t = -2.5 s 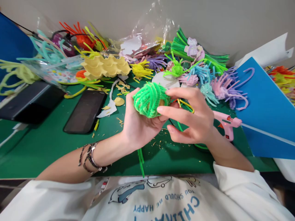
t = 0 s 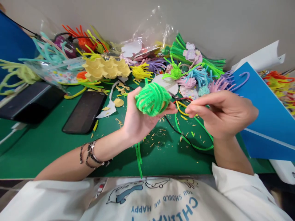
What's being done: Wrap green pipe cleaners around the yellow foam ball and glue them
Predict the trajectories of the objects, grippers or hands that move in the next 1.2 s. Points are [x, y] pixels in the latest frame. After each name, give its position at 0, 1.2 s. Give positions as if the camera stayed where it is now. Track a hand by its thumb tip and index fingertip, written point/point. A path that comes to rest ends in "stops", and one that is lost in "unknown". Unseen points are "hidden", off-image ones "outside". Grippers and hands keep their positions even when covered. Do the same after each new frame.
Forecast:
foam ball wrapped in green pipe cleaners: [153, 99] [153, 132]
left hand: [142, 84]/[164, 97] [159, 137]/[157, 122]
right hand: [186, 105]/[187, 107] [163, 135]/[157, 132]

